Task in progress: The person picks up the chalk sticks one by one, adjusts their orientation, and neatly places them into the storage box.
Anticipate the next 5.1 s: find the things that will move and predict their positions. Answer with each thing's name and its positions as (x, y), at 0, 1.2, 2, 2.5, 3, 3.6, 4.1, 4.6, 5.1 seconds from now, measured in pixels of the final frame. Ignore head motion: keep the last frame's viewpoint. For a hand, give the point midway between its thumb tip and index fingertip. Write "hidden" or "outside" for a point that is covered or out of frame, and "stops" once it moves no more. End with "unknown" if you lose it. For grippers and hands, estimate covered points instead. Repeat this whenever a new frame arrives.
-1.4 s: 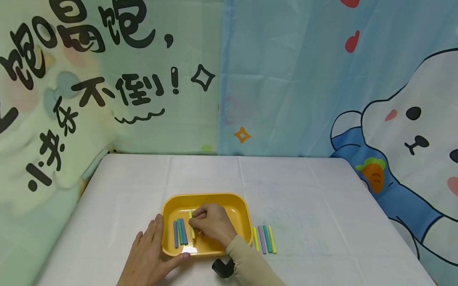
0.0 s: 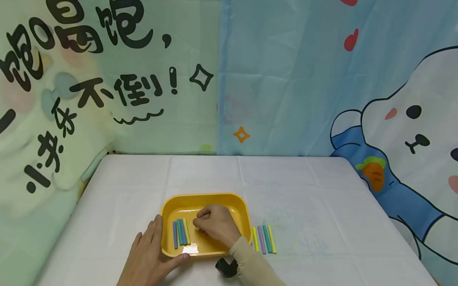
pale yellow chalk stick: (272, 239) (272, 239) (272, 239) (272, 239) (272, 239) (273, 240) (273, 240) (273, 237) (266, 229)
right hand: (212, 216) (233, 213) (256, 210) (277, 216) (285, 227) (284, 229) (284, 229) (283, 226) (276, 217)

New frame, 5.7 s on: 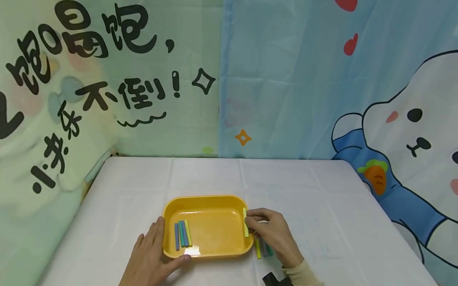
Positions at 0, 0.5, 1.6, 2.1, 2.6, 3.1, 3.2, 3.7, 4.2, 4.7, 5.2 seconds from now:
pale yellow chalk stick: (245, 222) (231, 222) (206, 223) (194, 229) (191, 232) stops
right hand: (258, 211) (246, 210) (223, 214) (211, 219) (209, 222) (212, 221) (214, 222) (231, 219) (240, 218) (256, 213) (272, 214)

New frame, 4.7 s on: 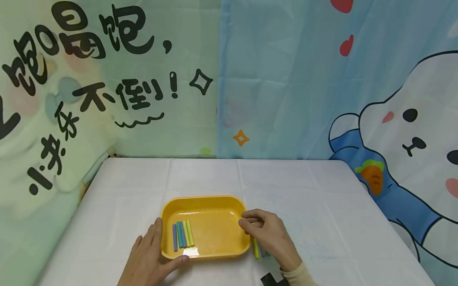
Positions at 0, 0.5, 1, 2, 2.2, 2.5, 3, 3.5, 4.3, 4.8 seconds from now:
teal green chalk stick: (266, 242) (266, 242) (266, 242) (266, 242) (266, 242) (267, 241) (265, 237) (260, 232) (240, 223) (226, 223)
right hand: (254, 213) (270, 214) (279, 223) (278, 230) (278, 230) (278, 230) (277, 226) (271, 218) (253, 209) (239, 208)

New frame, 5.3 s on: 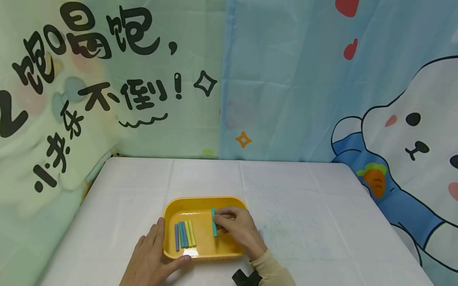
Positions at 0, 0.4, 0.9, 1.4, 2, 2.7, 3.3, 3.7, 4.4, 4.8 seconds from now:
teal green chalk stick: (214, 222) (205, 221) (198, 222) (197, 230) stops
right hand: (230, 208) (221, 207) (215, 211) (213, 219) (213, 222) (221, 217) (234, 211) (238, 210) (261, 210) (274, 222)

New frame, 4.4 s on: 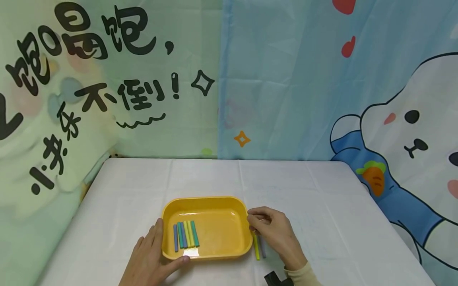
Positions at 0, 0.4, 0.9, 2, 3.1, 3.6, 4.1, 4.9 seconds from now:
lilac chalk stick: (263, 249) (263, 249) (261, 242) (264, 241) (255, 232) (248, 227) (240, 223) (222, 221)
right hand: (260, 210) (273, 221) (274, 231) (276, 229) (267, 219) (260, 214) (252, 210) (237, 208)

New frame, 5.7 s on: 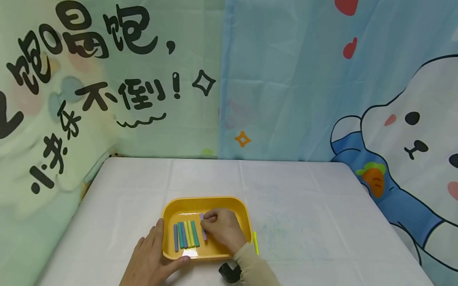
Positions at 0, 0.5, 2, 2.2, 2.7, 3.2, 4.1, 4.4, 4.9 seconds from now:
right hand: (219, 217) (216, 221) (232, 209) (238, 208) (255, 206) (269, 212) (268, 233) (269, 233) (273, 225)

